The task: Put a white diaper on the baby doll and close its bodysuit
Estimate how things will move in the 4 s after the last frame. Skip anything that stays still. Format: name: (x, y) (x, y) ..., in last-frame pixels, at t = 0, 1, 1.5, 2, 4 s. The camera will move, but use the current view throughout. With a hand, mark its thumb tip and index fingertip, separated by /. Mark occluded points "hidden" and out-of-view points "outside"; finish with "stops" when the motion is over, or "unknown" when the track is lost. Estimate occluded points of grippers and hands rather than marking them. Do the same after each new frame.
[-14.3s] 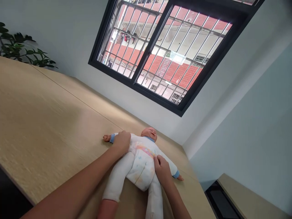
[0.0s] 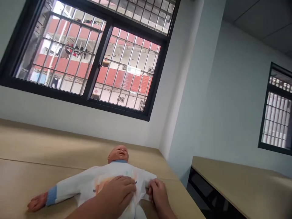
white printed diaper: (114, 198) (111, 207) (110, 210) (109, 213) (111, 199)
left hand: (132, 192)/(137, 197) (135, 196)/(142, 201) unknown
right hand: (148, 178)/(149, 189) (138, 188)/(136, 187) unknown

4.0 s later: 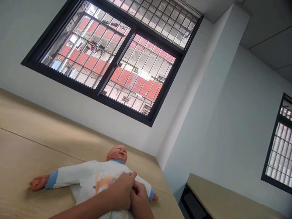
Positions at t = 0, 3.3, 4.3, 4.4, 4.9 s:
right hand: (126, 185)/(122, 186) (90, 210)/(83, 203) stops

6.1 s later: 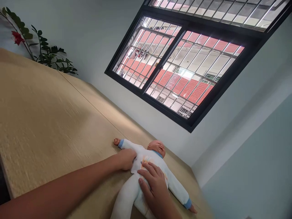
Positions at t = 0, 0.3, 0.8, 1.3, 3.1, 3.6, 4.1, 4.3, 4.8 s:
white printed diaper: (147, 182) (147, 182) (146, 182) (146, 183) (147, 187) stops
left hand: (132, 163)/(132, 162) (133, 165)/(133, 162) (132, 166)/(133, 163) (132, 166)/(133, 162) (132, 170)/(134, 164) unknown

